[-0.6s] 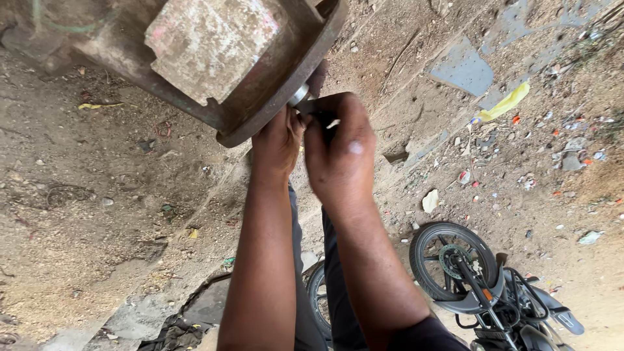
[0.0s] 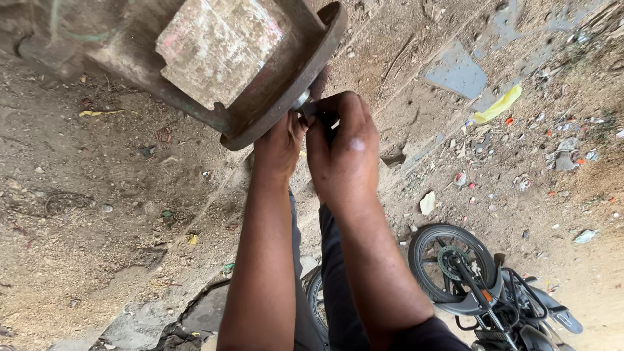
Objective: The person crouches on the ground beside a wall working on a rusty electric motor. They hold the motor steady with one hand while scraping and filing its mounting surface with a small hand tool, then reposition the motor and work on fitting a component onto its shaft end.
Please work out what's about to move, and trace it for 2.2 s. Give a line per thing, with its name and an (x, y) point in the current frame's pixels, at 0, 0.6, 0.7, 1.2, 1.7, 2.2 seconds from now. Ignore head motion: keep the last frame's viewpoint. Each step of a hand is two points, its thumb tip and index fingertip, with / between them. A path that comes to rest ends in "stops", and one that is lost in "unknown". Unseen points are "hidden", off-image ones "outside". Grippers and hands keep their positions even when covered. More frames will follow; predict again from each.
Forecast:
left hand: (305, 113)/(302, 97) (306, 113)/(307, 99) (309, 110)/(309, 110) (301, 105)/(308, 104) (310, 109)/(312, 102) (296, 100)/(299, 112)
right hand: (319, 119)/(323, 112) (321, 105)/(335, 99) (320, 105)/(336, 97) (319, 111)/(332, 103) (322, 109)/(335, 100) (314, 113)/(329, 105)

